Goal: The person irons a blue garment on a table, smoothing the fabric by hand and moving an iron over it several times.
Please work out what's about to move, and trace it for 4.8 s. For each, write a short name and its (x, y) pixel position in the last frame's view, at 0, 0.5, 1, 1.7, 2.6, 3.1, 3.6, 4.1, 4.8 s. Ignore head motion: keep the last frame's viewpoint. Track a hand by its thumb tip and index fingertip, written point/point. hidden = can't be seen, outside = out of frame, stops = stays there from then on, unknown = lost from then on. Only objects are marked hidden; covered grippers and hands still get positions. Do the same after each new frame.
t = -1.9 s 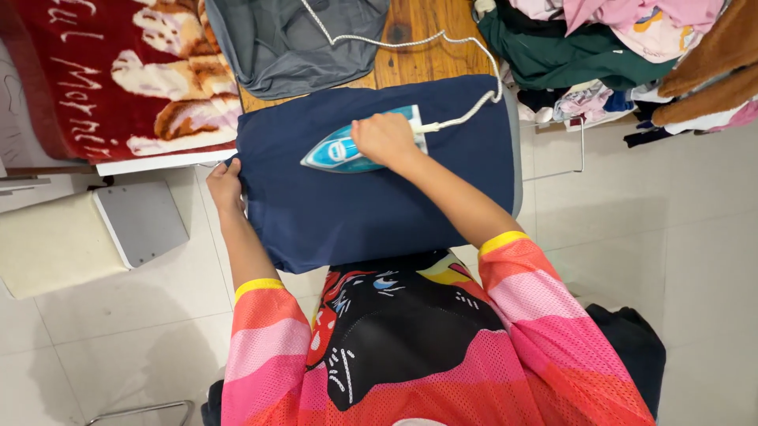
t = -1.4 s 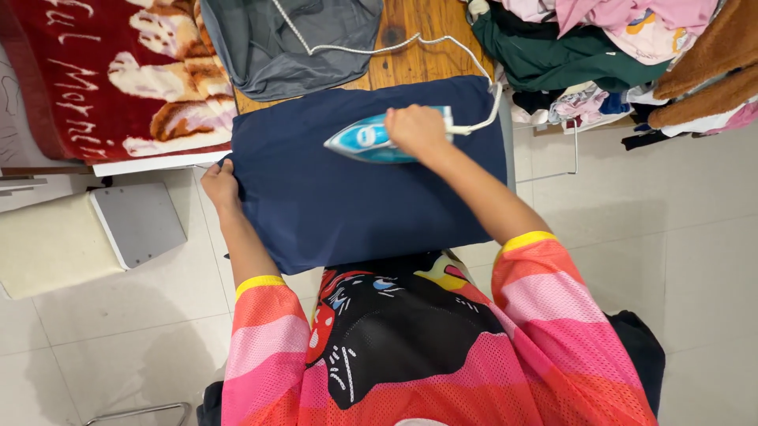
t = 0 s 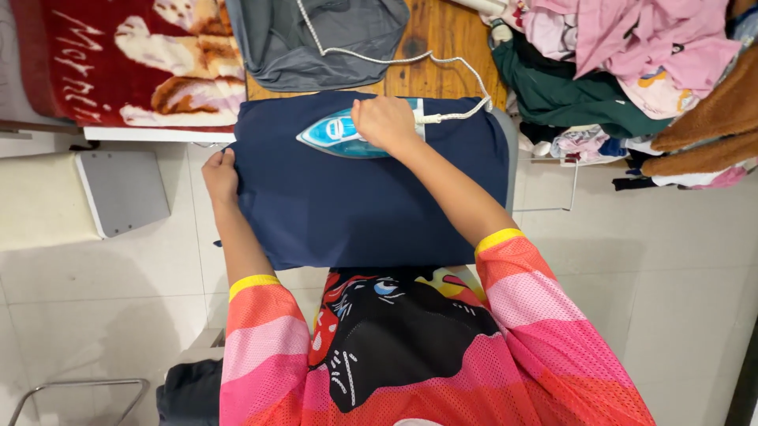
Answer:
blue and white steam iron: (358, 131) (269, 125) (266, 123) (397, 119) (445, 133) (406, 147) (465, 156) (471, 190) (563, 135)
navy blue garment: (367, 186) (358, 173) (352, 170) (350, 168) (352, 156) (344, 150) (346, 155) (362, 139) (387, 143)
left hand: (229, 150)/(234, 160) (225, 179)/(224, 181) (224, 181)/(226, 186) (225, 171)/(213, 165) (287, 205)/(281, 201) (292, 222)/(287, 218) (289, 216)/(287, 211) (326, 206)/(325, 200) (377, 197)/(376, 192)
right hand: (354, 103)/(370, 125) (246, 88)/(267, 108) (245, 84)/(269, 106) (404, 83)/(415, 106) (451, 105)/(465, 122) (401, 122)/(417, 135) (479, 128)/(486, 144) (479, 172)/(490, 185) (586, 109)/(587, 124)

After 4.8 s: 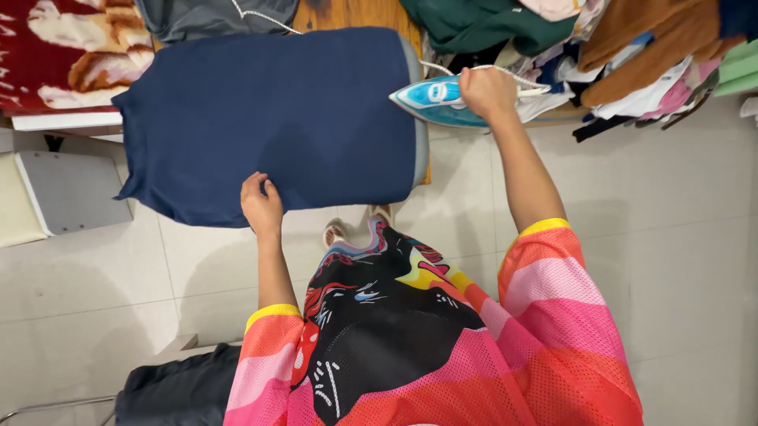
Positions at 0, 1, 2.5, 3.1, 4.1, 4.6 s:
blue and white steam iron: (452, 99) (492, 104) stops
navy blue garment: (268, 124) (299, 118) (324, 106) (300, 106) (312, 109) (317, 116)
left hand: (266, 182)/(264, 176) (436, 165)/(422, 165) (382, 132)/(378, 143) (329, 140)/(333, 153) (337, 134)/(331, 130) (171, 138)/(156, 138)
right hand: (465, 70)/(473, 86) (524, 75)/(508, 92) (428, 137)/(421, 128) (378, 201)/(376, 199) (443, 125)/(446, 116) (445, 131)/(450, 129)

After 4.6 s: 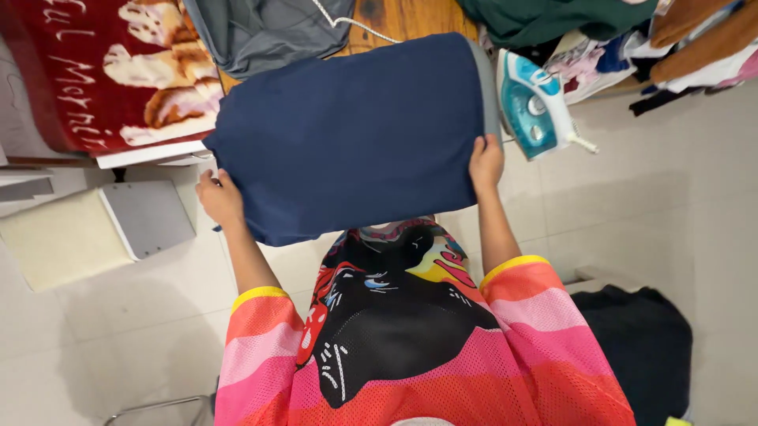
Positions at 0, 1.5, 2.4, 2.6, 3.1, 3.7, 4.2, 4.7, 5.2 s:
navy blue garment: (349, 136) (338, 136) (308, 153) (303, 149) (309, 155) (332, 161) (345, 153) (358, 138) (347, 137)
left hand: (223, 172)/(211, 173) (253, 192)/(229, 182) (353, 160)/(353, 155) (341, 167)/(339, 164) (366, 148)/(366, 132) (469, 144)/(459, 142) (412, 145)/(403, 132) (375, 175)/(352, 157) (345, 173)/(325, 159)
right hand: (480, 136)/(484, 133) (468, 159)/(471, 154) (393, 161)/(398, 154) (384, 152)/(396, 148) (396, 151)/(402, 152) (464, 165)/(466, 165) (459, 171)/(458, 169) (486, 170)/(492, 167) (476, 147)/(488, 126)

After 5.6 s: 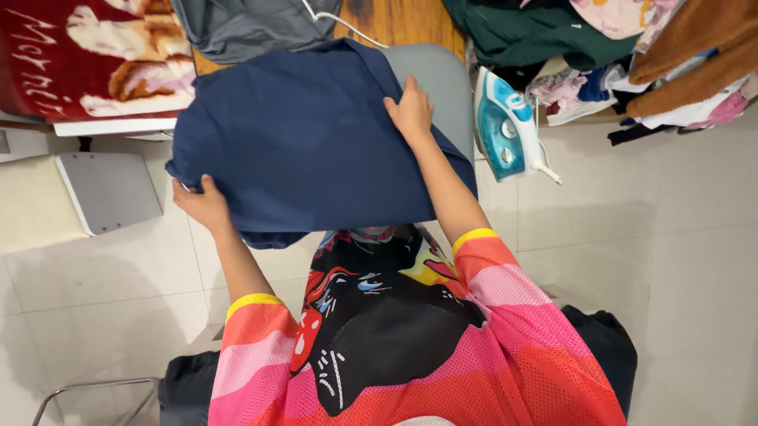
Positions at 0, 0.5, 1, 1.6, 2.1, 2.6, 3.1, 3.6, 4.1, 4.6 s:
navy blue garment: (308, 142) (260, 155) (269, 154) (270, 144) (281, 138) (279, 145) (287, 152) (289, 157) (298, 150) (302, 154)
left hand: (205, 177)/(174, 177) (170, 181)/(155, 181) (168, 180)/(179, 193) (145, 149)/(150, 146) (149, 128)/(155, 126) (156, 148)/(161, 145) (185, 174)/(187, 168) (227, 220)/(217, 216) (230, 216)/(230, 208) (249, 245)/(250, 236)
right hand: (387, 98)/(404, 77) (295, 150)/(294, 143) (301, 94)/(304, 78) (324, 60)/(333, 60) (375, 60)/(381, 62) (380, 82)/(384, 85) (393, 98)/(395, 102) (380, 158)/(408, 133) (412, 163)/(412, 155) (437, 191)/(432, 180)

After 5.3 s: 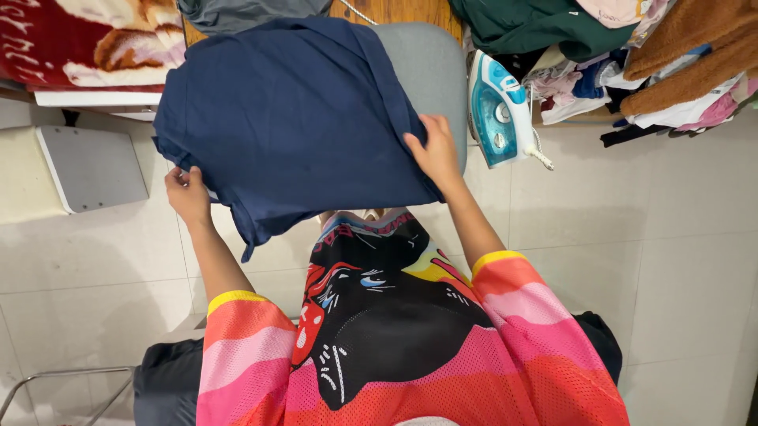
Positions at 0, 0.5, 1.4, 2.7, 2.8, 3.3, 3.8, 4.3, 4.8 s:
navy blue garment: (294, 124) (263, 130) (257, 138) (176, 132) (170, 159) (170, 159) (245, 167) (167, 180) (102, 210)
left hand: (195, 168)/(180, 168) (145, 146)/(137, 148) (148, 141)/(149, 133) (130, 219)/(121, 212) (140, 227)/(131, 224) (173, 236)/(159, 230) (144, 250)/(133, 236) (156, 241)/(150, 228) (170, 233)/(141, 202)
right hand: (409, 137)/(423, 117) (349, 59)/(360, 46) (313, 74)/(325, 56) (199, 131)/(187, 112) (181, 158)/(168, 144) (192, 253)/(195, 227) (220, 225)/(226, 210) (188, 227)/(191, 222) (149, 226)/(148, 223)

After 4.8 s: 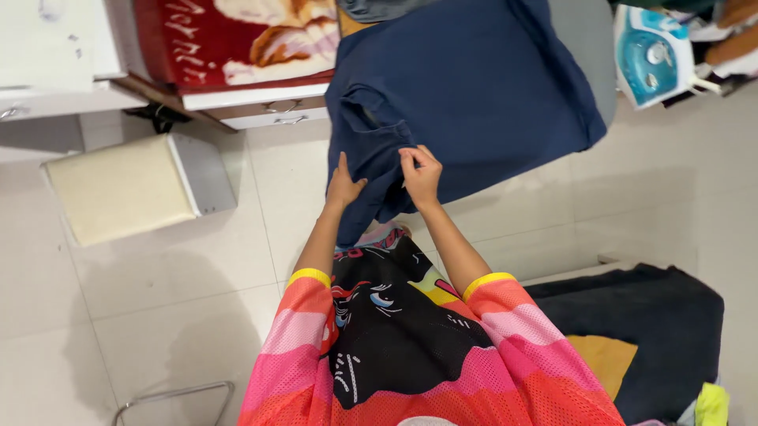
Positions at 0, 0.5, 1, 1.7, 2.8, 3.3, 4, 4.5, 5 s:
navy blue garment: (456, 101) (437, 119) (431, 128) (422, 92) (430, 61) (428, 68) (425, 80) (425, 76) (430, 65)
left hand: (365, 180)/(337, 152) (321, 134)/(334, 136) (314, 99)/(314, 88) (321, 82)/(313, 79) (303, 41)/(294, 44) (301, 51)/(265, 52) (309, 64)/(299, 70) (282, 84)/(282, 99) (268, 93)/(275, 107)
right hand: (405, 151)/(402, 149) (381, 177)/(377, 177) (373, 187)/(370, 187) (441, 96)/(443, 90) outside outside outside outside outside

